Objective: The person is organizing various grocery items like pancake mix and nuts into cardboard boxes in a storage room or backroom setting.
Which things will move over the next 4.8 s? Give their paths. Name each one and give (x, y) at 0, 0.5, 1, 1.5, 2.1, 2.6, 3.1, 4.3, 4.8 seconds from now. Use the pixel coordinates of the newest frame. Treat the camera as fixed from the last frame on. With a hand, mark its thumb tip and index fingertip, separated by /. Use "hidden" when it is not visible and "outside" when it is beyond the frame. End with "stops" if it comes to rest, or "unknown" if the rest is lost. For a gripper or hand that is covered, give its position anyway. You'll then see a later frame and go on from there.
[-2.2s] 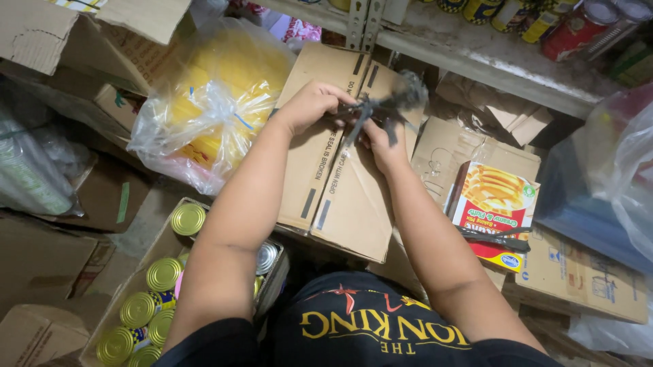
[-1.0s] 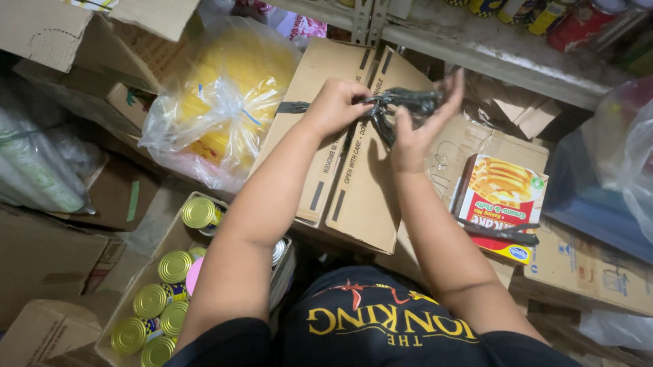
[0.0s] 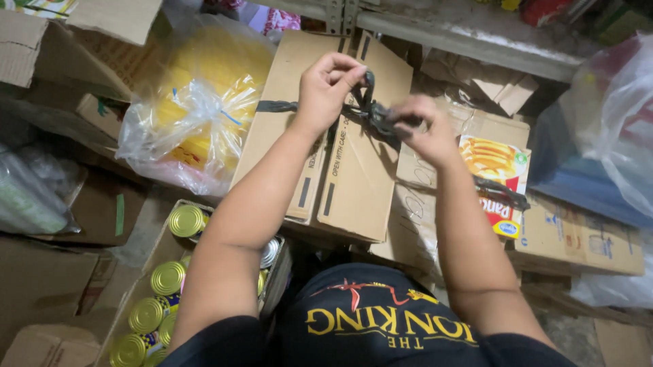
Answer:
black plastic twine: (373, 114) (391, 134) (395, 122) (398, 129) (406, 133) (416, 133) (411, 129) (394, 112) (403, 123)
brown cardboard box with fragile print: (332, 138) (332, 138) (345, 129) (352, 133) (351, 135) (352, 130) (336, 137) (332, 136) (330, 136)
left hand: (361, 70)/(359, 67) (405, 117)/(403, 107) (396, 175)/(366, 115) (394, 155)/(358, 112) (393, 149)/(354, 110) (393, 148)/(357, 110) (403, 135)/(351, 110) (379, 142)/(363, 110) (375, 141)/(365, 109)
right hand: (392, 128)/(393, 117) (398, 112)/(398, 107) (439, 142)/(437, 143) (455, 159)/(453, 157) (467, 171)/(467, 169) (497, 133)/(479, 124) (396, 79)/(384, 75) (442, 72)/(445, 69) (440, 94)/(468, 56)

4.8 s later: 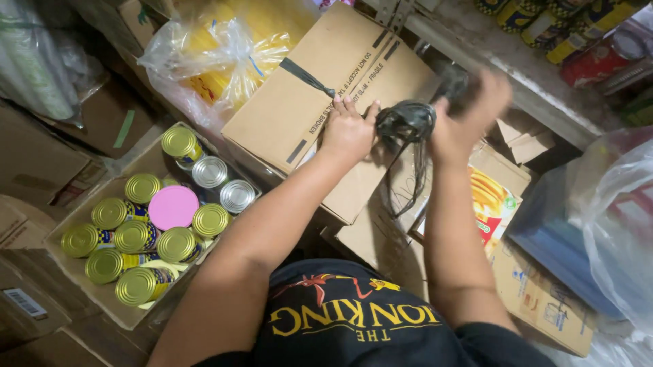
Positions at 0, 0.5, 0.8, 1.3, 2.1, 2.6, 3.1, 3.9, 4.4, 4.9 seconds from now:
black plastic twine: (402, 122) (399, 131) (393, 126) (388, 117) (387, 111) (387, 123) (407, 128) (423, 140) (385, 113) (386, 126)
left hand: (373, 135)/(374, 101) (373, 132)/(373, 102) (377, 134)/(374, 100) (379, 120)/(376, 98) (365, 119)/(366, 105) (364, 126)/(365, 115) (392, 143)/(388, 98) (400, 157)/(405, 107) (398, 129)/(384, 103) (367, 89)/(371, 104)
right hand: (443, 102)/(478, 73) (384, 160)/(400, 159) (383, 148)/(396, 141) (394, 147)/(399, 146) (394, 134)/(409, 120) (396, 117)/(426, 67) (456, 139)/(462, 141) (472, 131)/(469, 131) (369, 56)/(358, 58) (401, 93)/(413, 17)

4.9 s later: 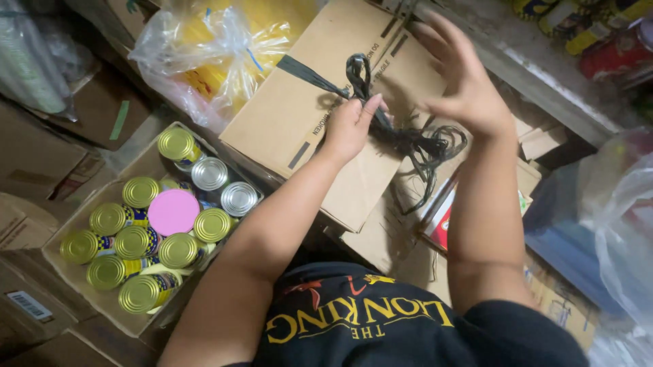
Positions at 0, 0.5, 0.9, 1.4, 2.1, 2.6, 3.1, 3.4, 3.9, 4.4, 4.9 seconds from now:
black plastic twine: (398, 137) (397, 138) (405, 124) (396, 127) (387, 145) (390, 142) (407, 155) (400, 160) (407, 161) (404, 153) (410, 158)
left hand: (379, 98)/(382, 111) (376, 97)/(384, 110) (371, 98)/(382, 109) (369, 98)/(379, 109) (361, 94)/(371, 107) (340, 78)/(350, 91) (404, 176)/(399, 183) (407, 219)/(405, 217) (416, 216)/(414, 216) (408, 219)/(415, 213) (406, 231)/(418, 221)
right hand: (418, 107)/(433, 21) (413, 182)/(422, 181) (578, 210)/(574, 206) (402, 165)/(420, 149) (415, 156)/(409, 150) (418, 164)/(414, 157) (420, 149)/(418, 141) (425, 163)/(428, 155) (428, 191)/(457, 135) (433, 181)/(432, 157) (420, 186)/(410, 191)

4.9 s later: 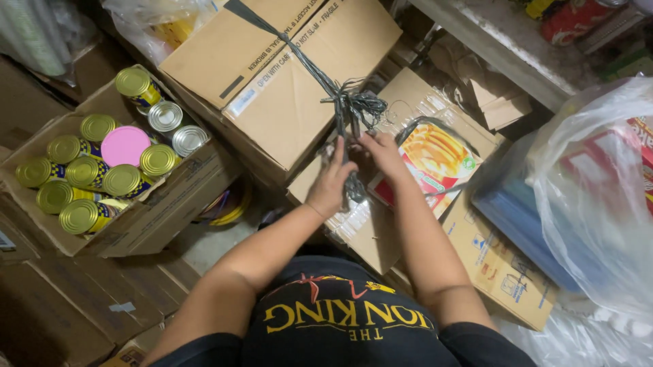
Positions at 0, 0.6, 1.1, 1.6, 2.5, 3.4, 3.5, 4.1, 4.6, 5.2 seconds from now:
black plastic twine: (349, 104) (347, 102) (347, 104) (343, 107) (333, 100) (326, 94) (326, 93) (330, 99) stops
left hand: (343, 179)/(354, 167) (336, 193)/(350, 182) (345, 127)/(345, 127) (347, 133)/(353, 129) (349, 142)/(347, 137) (343, 144)/(331, 141) (344, 147)/(330, 133) (351, 142)/(344, 140) (351, 146)/(346, 142) (345, 144)/(342, 133)
right hand: (361, 135)/(354, 143) (348, 141)/(347, 147) (359, 148)/(358, 145) (358, 173)/(351, 164) (346, 136)/(332, 129) (334, 126)/(327, 122) (335, 126)/(328, 121) (347, 115)/(336, 115) (347, 124)/(333, 121) (347, 134)/(344, 128)

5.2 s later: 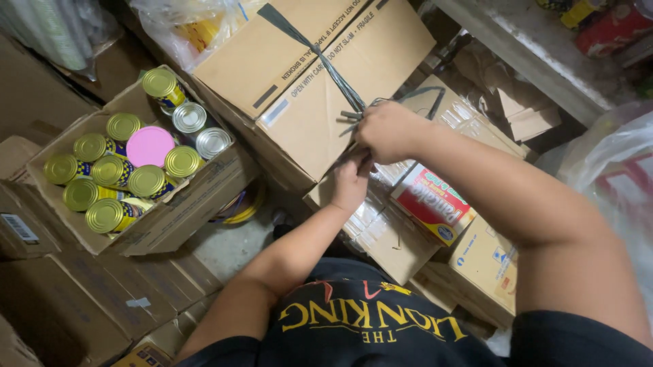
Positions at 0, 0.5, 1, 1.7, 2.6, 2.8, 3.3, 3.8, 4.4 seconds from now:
black plastic twine: (359, 114) (374, 124) (367, 122) (367, 123) (365, 103) (372, 90) (375, 93) (370, 107) (373, 95)
left hand: (370, 158)/(367, 147) (375, 165)/(380, 160) (369, 164)/(373, 157) (366, 163)/(369, 158) (342, 164)/(359, 135) (345, 168)/(358, 136) (342, 164)/(355, 139) (399, 178)/(392, 131) (371, 136)/(369, 136)
right hand: (376, 152)/(373, 145) (399, 155)/(409, 166) (381, 147)/(378, 148) (384, 150)/(389, 137) (421, 46)/(416, 50) (447, 17)/(443, 20) outside/(440, 1) (431, 130)/(434, 119) (373, 112)/(378, 105)

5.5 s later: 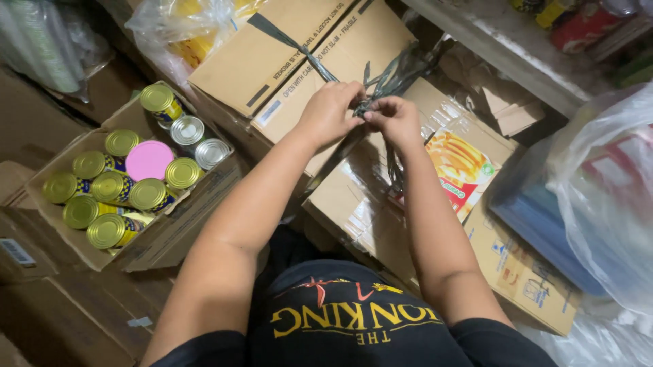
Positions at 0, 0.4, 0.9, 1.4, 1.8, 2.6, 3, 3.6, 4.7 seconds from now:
black plastic twine: (367, 100) (368, 98) (363, 109) (359, 114) (362, 114) (359, 118) (358, 116) (369, 109) (369, 113)
left hand: (360, 121)/(361, 102) (360, 118)/(357, 106) (345, 219)/(337, 213) (214, 234)/(216, 236) (332, 154)/(330, 145) (367, 138)/(367, 136) (363, 133)/(366, 134) (343, 133)/(342, 140) (345, 128)/(343, 133)
right hand: (367, 114)/(369, 110) (369, 111)/(370, 108) (371, 108)/(373, 106) (366, 128)/(377, 111) (368, 145)/(372, 133) (390, 123)/(382, 133) (363, 125)/(360, 125) (390, 116)/(379, 104) (464, 181)/(454, 180)

